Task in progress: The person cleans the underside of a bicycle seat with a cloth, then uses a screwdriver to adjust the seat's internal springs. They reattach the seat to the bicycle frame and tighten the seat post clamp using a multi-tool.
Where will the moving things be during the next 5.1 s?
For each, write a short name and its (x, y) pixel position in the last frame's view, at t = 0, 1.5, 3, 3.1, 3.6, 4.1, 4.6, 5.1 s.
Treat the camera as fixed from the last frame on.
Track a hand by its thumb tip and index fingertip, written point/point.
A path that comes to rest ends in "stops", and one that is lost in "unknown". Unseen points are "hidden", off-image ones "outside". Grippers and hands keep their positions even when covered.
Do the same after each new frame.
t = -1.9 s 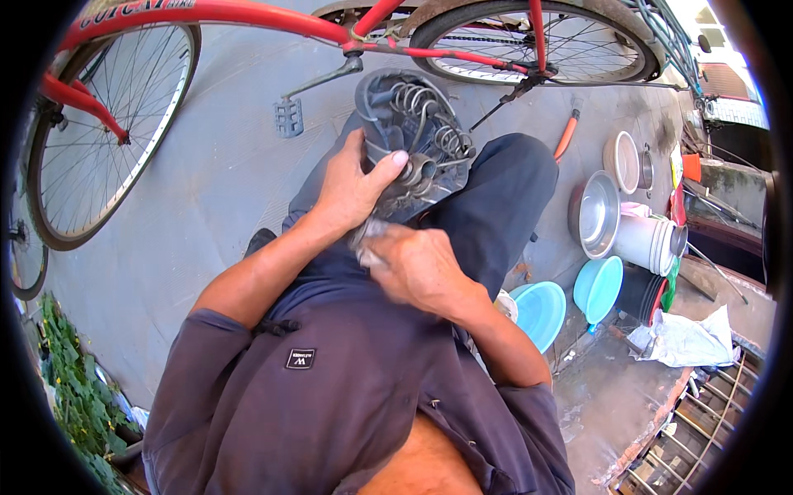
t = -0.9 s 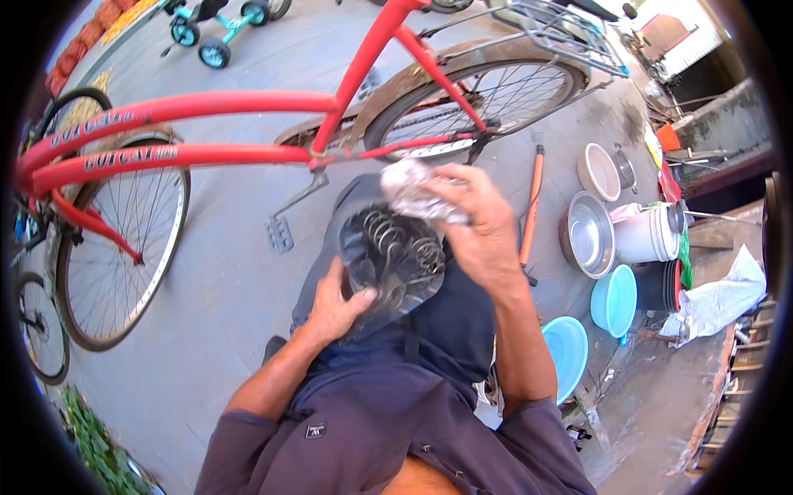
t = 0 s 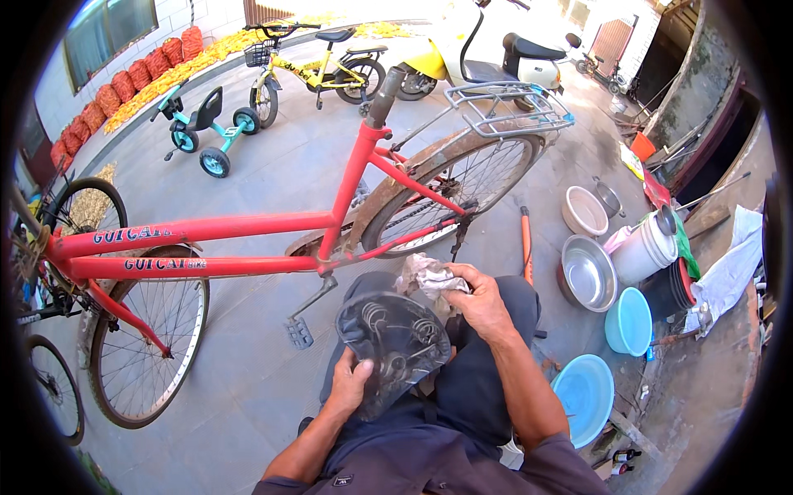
black bicycle saddle: (392, 346) (371, 323) (298, 22) (314, 25) (366, 30) (380, 37) (388, 42) (388, 44)
dirty white cloth: (430, 280) (428, 281) (401, 305) (402, 308) (397, 308) stops
left hand: (371, 360)/(368, 338) (358, 369)/(385, 344) (258, 32)/(279, 46) (291, 40)/(279, 36) (357, 36)/(322, 13) (367, 34)/outside (367, 37)/outside (375, 39)/outside
right hand: (443, 291)/(438, 273) (418, 282)/(411, 274) (402, 286)/(402, 288) (401, 288)/(401, 289) (394, 291)/(400, 290) stops

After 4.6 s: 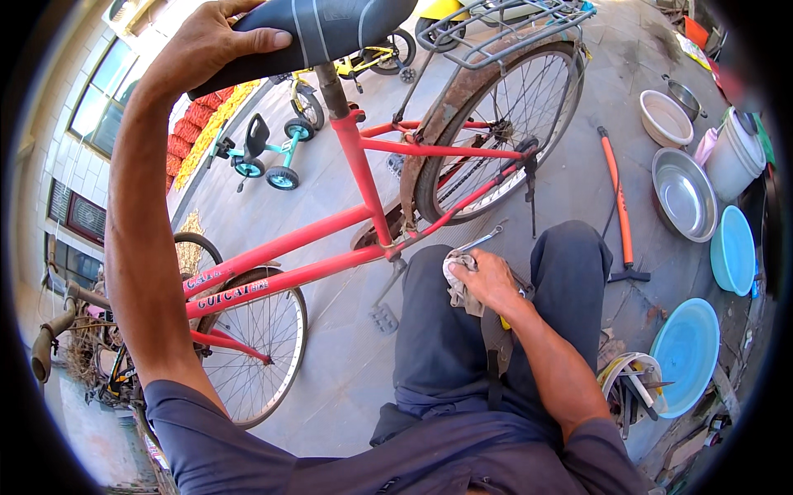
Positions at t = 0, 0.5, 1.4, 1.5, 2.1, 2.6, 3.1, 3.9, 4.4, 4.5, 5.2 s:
black bicycle saddle: (316, 30) (317, 31) (345, 18) (346, 18) (331, 20) (319, 28) (315, 36) (344, 11) (336, 6) (333, 2) (325, 4)
dirty white cloth: (461, 281) (460, 281) (468, 283) (469, 282) (475, 280) (473, 280) (481, 266) (465, 53) (465, 56) (470, 51) (478, 47)
left hand: (276, 47)/(262, 15) (286, 43)/(266, 11) (313, 26)/(262, 35) (317, 28)/(268, 34) (311, 37)/(273, 24) (308, 41)/(278, 27) (303, 40)/(280, 26) (281, 15)/(274, 2) (250, 10)/outside (238, 14)/outside (200, 42)/(211, 27)
right hand: (452, 266)/(468, 264) (450, 267)/(465, 264) (459, 270)/(470, 265) (458, 270)/(470, 265) (470, 270)/(477, 264) (464, 273)/(480, 270) (484, 237)/(488, 239) outside outside outside outside

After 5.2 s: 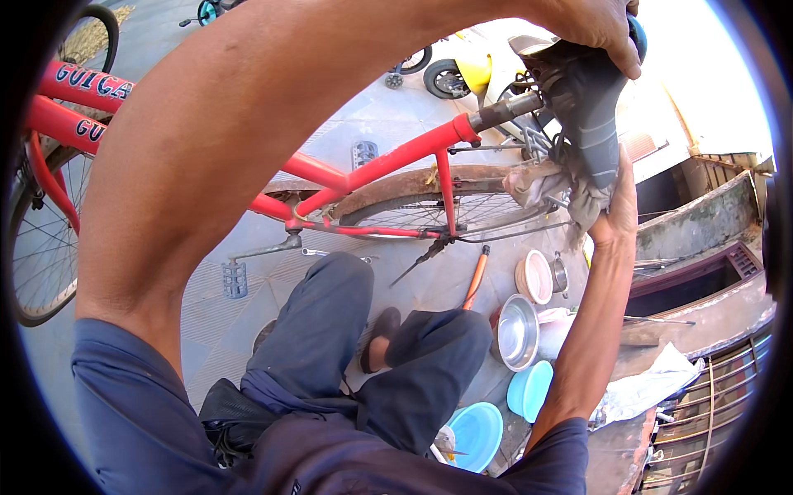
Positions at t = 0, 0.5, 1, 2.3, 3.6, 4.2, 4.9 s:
black bicycle saddle: (589, 99) (585, 109) (589, 121) (563, 116) (586, 126) (592, 116) (592, 113)
dirty white cloth: (560, 192) (549, 202) (541, 208) (537, 207) (561, 211) (568, 195) (569, 193)
left hand: (638, 69)/(627, 54) (647, 74)/(635, 60) (669, 107)/(653, 82) (627, 85)/(604, 21) (600, 91)/(583, 68) (615, 79)/(604, 58) (620, 85)/(605, 59)
right hand: (620, 147)/(594, 137) (611, 158)/(587, 146) (608, 170)/(580, 159) (603, 158)/(570, 149) (622, 164)/(597, 151) (624, 152)/(600, 141) (625, 150)/(600, 140)

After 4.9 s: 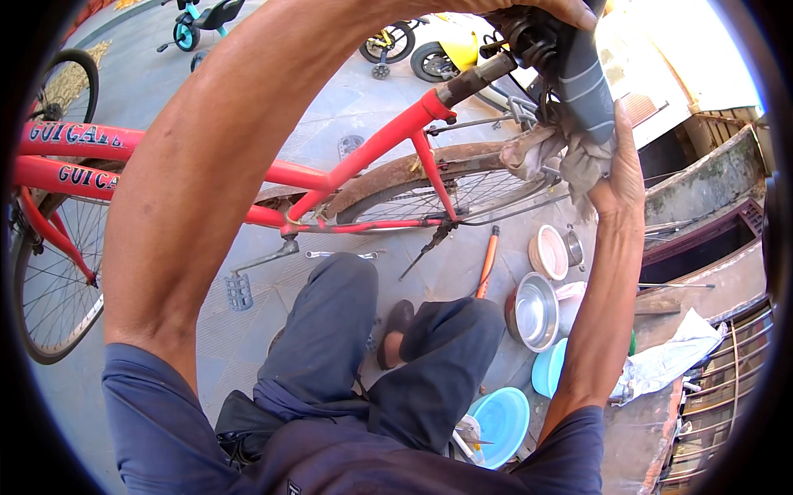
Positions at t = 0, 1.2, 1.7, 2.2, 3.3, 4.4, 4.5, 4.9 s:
black bicycle saddle: (572, 64) (568, 63) (567, 60) (558, 63) stops
dirty white cloth: (564, 158) (568, 157) (565, 157) (576, 177) (593, 185) (569, 162) (566, 169) (577, 181)
left hand: (592, 20)/outside (567, 18)/(564, 2) (550, 32)/(551, 4) (539, 31)/outside (541, 20)/outside (551, 27)/outside (549, 22)/outside (549, 26)/outside
right hand: (619, 103)/(589, 96) (616, 105)/(587, 97) (617, 108)/(588, 101) (618, 108)/(591, 104) (626, 89)/(590, 101) (610, 71)/(581, 83) (605, 81)/(576, 92) (610, 87)/(575, 97)

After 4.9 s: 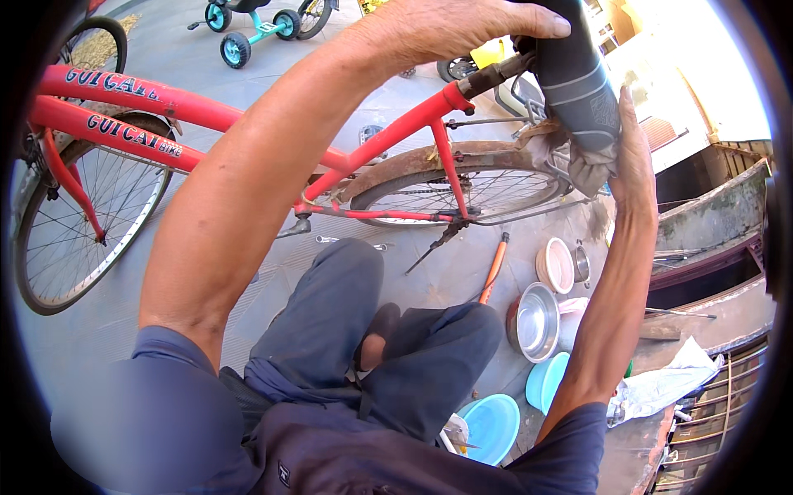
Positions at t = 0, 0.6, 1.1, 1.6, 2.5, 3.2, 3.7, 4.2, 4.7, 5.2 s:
black bicycle saddle: (570, 68) (572, 71) (560, 56) (569, 41) (570, 46) (578, 46) (572, 40) (567, 36) (562, 35) (559, 37)
dirty white cloth: (576, 158) (441, 271) (375, 265) stops
red bicycle: (344, 166) (344, 166) (355, 148) (347, 154) (349, 144) (348, 144) (349, 147) stops
left hand: (558, 25)/(543, 2) (541, 9)/outside (603, 60)/(569, 3) (476, 130)/(466, 88) (462, 128)/(461, 92) (461, 132)/(461, 92) (462, 130)/(460, 91) (462, 129)/(461, 90) (461, 129)/(462, 90) (464, 128)/(459, 100)
right hand: (620, 92)/(587, 101) (488, 231)/(493, 214) (563, 86)/(596, 18) (554, 95)/(578, 3) (575, 54)/(590, 4) (582, 54)/(597, 7) (558, 59)/(588, 6) (545, 65)/(576, 4) (547, 75)/(564, 3) (538, 71)/outside

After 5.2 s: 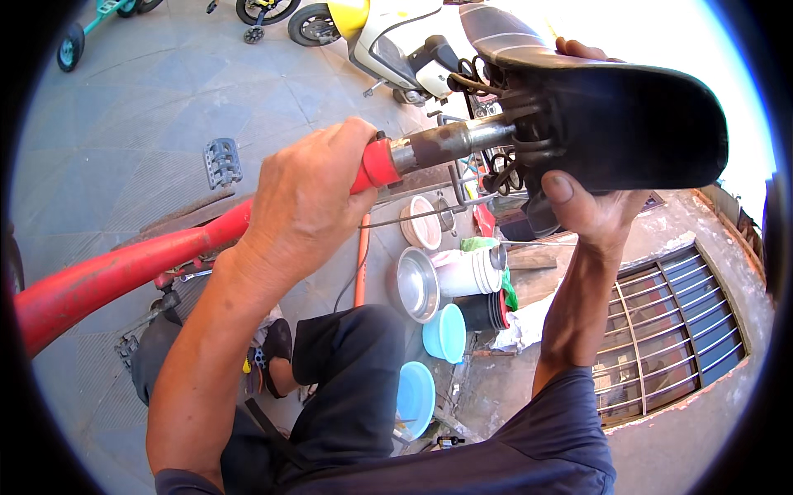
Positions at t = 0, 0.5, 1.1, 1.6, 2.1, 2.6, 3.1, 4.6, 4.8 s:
black bicycle saddle: (582, 124) (577, 111) (581, 121) (565, 102) (557, 120) (544, 114) (541, 112) (571, 125) (554, 112)
left hand: (368, 176)/(366, 140) (365, 172)/(368, 136) (369, 173)/(364, 140) (364, 175)/(363, 135) (366, 177)/(369, 140) (369, 175)/(362, 144) (367, 173)/(354, 151) (366, 180)/(363, 151) (369, 181)/(359, 156)
right hand: (549, 183)/(580, 46) (551, 169)/(576, 33) (525, 179)/(574, 47) (539, 157)/(562, 31) (567, 157)/(559, 45) (606, 150)/(564, 50) (618, 175)/(576, 46) (546, 267)/(565, 43) (575, 219)/(563, 40)

